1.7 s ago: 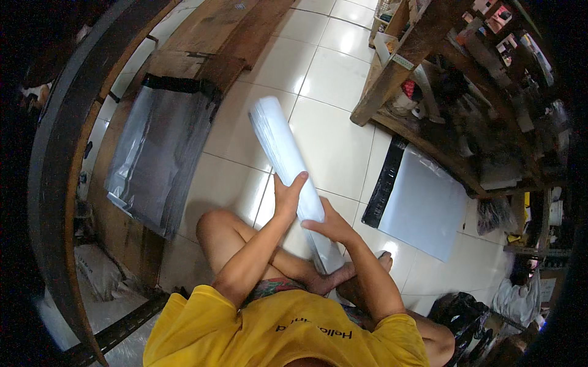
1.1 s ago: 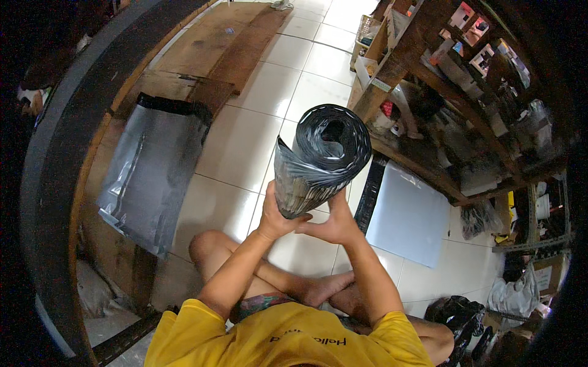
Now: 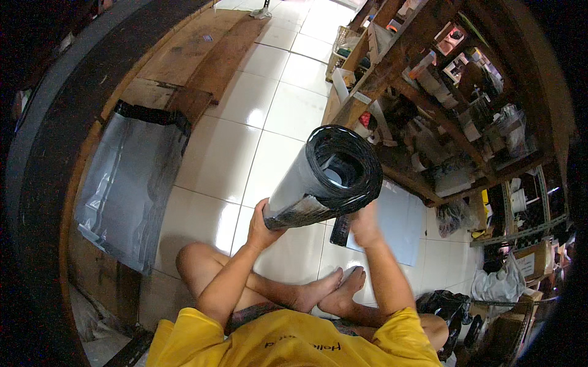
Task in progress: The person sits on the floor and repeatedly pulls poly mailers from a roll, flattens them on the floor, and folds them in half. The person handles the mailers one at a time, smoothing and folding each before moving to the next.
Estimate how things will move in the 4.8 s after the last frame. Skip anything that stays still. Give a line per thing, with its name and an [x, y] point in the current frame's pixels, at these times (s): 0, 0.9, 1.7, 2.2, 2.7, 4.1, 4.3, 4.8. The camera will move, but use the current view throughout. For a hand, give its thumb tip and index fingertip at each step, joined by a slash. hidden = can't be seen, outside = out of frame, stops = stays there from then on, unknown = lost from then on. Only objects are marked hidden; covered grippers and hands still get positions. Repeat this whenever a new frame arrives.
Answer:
bundle of white poly mailers with black flaps: [314, 186] [301, 202] [293, 189] [297, 195] [287, 192] [303, 183] [303, 184] [303, 190]
right hand: [333, 223]/[345, 163] [276, 124]/[283, 72] [258, 132]/[269, 66] [263, 123]/[273, 67] [267, 144]/[274, 75] [304, 83]/[293, 37] [287, 127]/[285, 74] [267, 134]/[273, 90]

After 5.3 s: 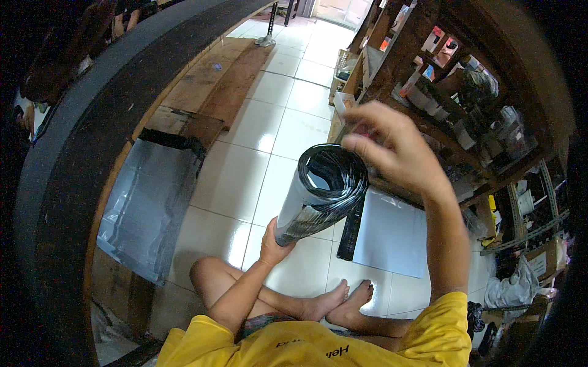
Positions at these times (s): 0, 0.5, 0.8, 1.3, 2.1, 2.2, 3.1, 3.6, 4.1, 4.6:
bundle of white poly mailers with black flaps: [317, 197] [315, 199] [317, 201] [316, 200] [320, 202] [321, 202] [328, 205] [330, 205] [330, 203] [333, 200]
right hand: [346, 141]/[346, 117] [331, 179]/[335, 157] [339, 180]/[341, 165] [344, 174]/[340, 165] [349, 170]/[344, 165] [349, 170]/[344, 166] [351, 174]/[352, 156] [352, 179]/[355, 168] [355, 173]/[359, 154] [362, 174]/[370, 159]

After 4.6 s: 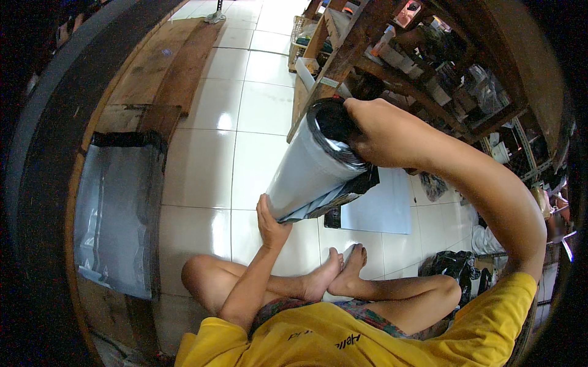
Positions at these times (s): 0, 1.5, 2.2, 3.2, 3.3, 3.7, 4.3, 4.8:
bundle of white poly mailers with black flaps: [315, 170] [302, 182] [293, 183] [248, 185] [251, 185] [262, 186] [246, 193] [237, 195]
left hand: [291, 214]/[262, 194] [288, 217]/[261, 192] [282, 215]/[257, 191] [258, 207]/[241, 178] [263, 204]/[247, 177] [279, 200]/[260, 185] [238, 204]/[212, 186] [200, 193]/[179, 189]
right hand: [349, 138]/[355, 121] [266, 109]/[277, 72] [277, 104]/[285, 67] [254, 184]/[255, 184] [259, 186]/[259, 188] [272, 191]/[272, 190] [277, 202]/[283, 201] [278, 201]/[286, 200]

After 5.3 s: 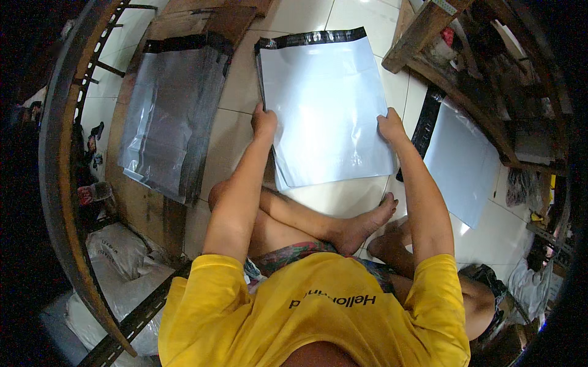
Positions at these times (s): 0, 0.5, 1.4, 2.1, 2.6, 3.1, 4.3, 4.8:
left hand: [268, 110]/[263, 103] [272, 114]/[269, 110] [270, 98]/[265, 99] [270, 101]/[263, 103] [275, 136]/[269, 135] [276, 143]/[267, 138] [273, 93]/[265, 95] [324, 164]/[321, 133]
right hand: [378, 117]/[383, 113] [388, 115]/[390, 112] [384, 92]/[385, 90] [385, 97]/[389, 98] [386, 130]/[389, 128] [385, 130]/[392, 129] [379, 83]/[384, 86] [337, 43]/[342, 36]

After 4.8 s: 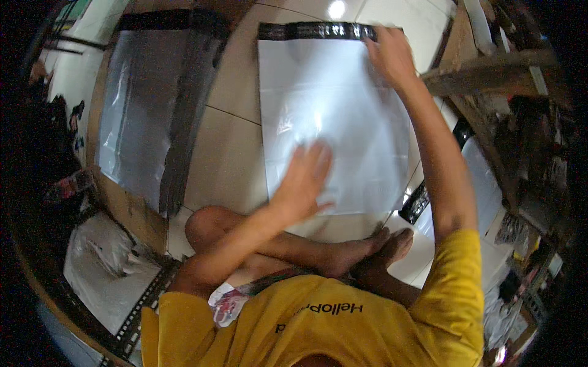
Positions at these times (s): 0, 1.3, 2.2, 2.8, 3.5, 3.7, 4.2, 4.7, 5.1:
left hand: [324, 190]/[327, 155] [325, 217]/[337, 200] [311, 217]/[317, 204] [315, 217]/[331, 194] [302, 217]/[316, 194] [313, 215]/[323, 194] [317, 219]/[332, 198] [317, 227]/[333, 207] [319, 222]/[335, 203]
right hand: [367, 41]/[375, 33] [343, 172]/[336, 159] [301, 201]/[305, 172] [362, 189]/[376, 161] [366, 188]/[379, 160] [367, 187]/[379, 159] [320, 205]/[311, 173] [270, 130]/[250, 106] [270, 113]/[249, 91]

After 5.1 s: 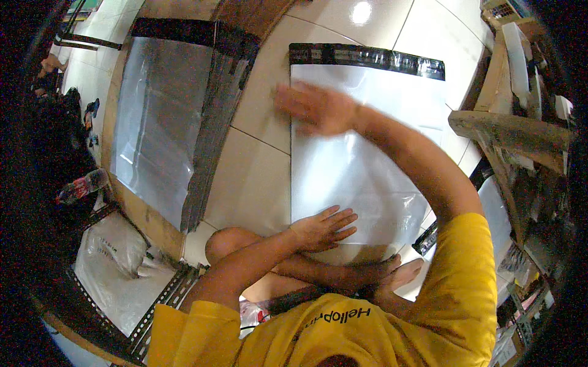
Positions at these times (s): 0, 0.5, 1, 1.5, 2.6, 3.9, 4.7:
left hand: [336, 245]/[353, 228] [334, 245]/[350, 229] [335, 240]/[351, 221] [348, 237]/[362, 219] [423, 124]/[439, 115] [435, 110]/[445, 97] [423, 99]/[420, 89]
right hand: [298, 140]/[276, 115] [322, 134]/[301, 106] [370, 183]/[394, 156] [359, 211]/[385, 186] stops

